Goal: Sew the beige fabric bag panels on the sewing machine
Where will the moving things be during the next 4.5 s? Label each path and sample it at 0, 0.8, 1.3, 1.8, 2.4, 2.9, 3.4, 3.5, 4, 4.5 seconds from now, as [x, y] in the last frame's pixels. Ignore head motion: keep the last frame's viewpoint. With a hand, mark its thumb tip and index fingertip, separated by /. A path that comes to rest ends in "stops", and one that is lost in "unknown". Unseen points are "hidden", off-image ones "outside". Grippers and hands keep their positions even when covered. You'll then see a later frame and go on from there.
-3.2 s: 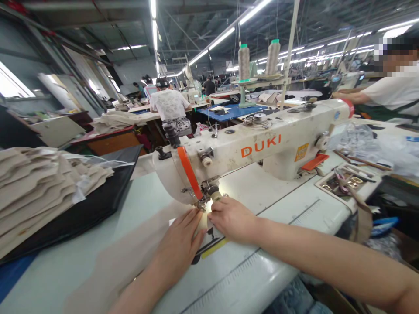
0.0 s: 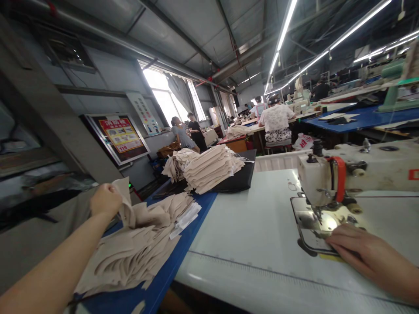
beige zippered bag panel: [124, 202] [257, 247] [268, 242] [265, 243] [267, 244] [267, 244] [267, 244] [267, 244] [267, 244] [266, 238]
white fabric label: hidden hidden hidden hidden hidden [194, 210] [194, 208] [200, 211] [296, 233] [302, 236]
left hand: [113, 189]/[115, 192] [288, 229]/[289, 237] [297, 252]/[300, 234] [306, 269]/[306, 241] [193, 215]/[195, 215] [190, 214]/[191, 218] [193, 207]/[193, 211] [210, 208]/[210, 211] [288, 230]/[291, 238] [293, 238]/[303, 245]
right hand: [331, 246]/[325, 249] [327, 237]/[328, 248] [320, 244]/[313, 246] [323, 261]/[315, 261] [328, 262]/[314, 258] [329, 262]/[316, 259] [325, 258]/[314, 257] [322, 258]/[313, 256] [325, 269]/[316, 267] [321, 271]/[318, 271]

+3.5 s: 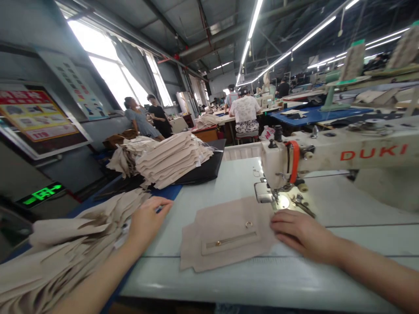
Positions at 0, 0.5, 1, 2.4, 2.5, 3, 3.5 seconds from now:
beige zippered bag panel: [227, 233] [227, 233] [230, 227] [234, 217] [235, 217] [232, 221] [236, 211]
white fabric label: [159, 208] [258, 216] [263, 218] [251, 215] [251, 215] [251, 216] [257, 207]
left hand: [171, 204]/[172, 208] [251, 215]/[254, 222] [255, 221]/[263, 226] [257, 218]/[269, 224] [258, 218]/[270, 223] [264, 229]/[268, 219] [269, 219]/[275, 210]
right hand: [278, 234]/[271, 234] [279, 243]/[273, 243] [276, 246]/[274, 246] [277, 245]/[277, 246] [276, 232]/[276, 234] [274, 222]/[273, 221] [278, 213]/[278, 214]

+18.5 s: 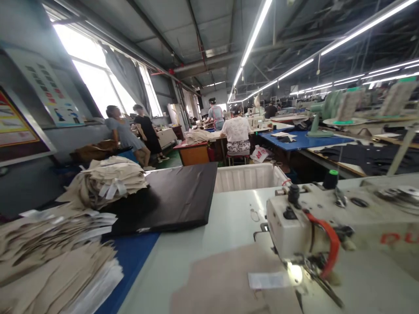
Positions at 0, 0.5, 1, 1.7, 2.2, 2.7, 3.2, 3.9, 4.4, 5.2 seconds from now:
beige zippered bag panel: [245, 288] [245, 288] [245, 288] [234, 303] [231, 297] [229, 288] [231, 299] outside outside [225, 312]
white fabric label: [267, 280] [267, 280] [267, 280] [267, 280] [267, 280] [267, 280] [273, 276] [266, 287] [277, 286] [278, 290]

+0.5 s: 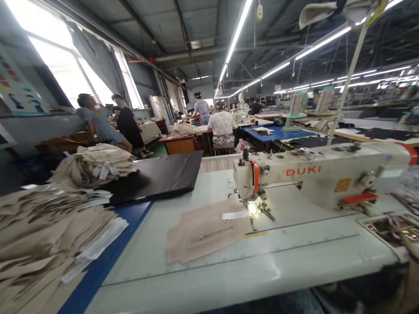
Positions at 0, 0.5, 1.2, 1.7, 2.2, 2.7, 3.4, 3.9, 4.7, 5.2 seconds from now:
beige zippered bag panel: [208, 231] [208, 231] [211, 231] [208, 229] [208, 225] [208, 227] [193, 243] [202, 233] stops

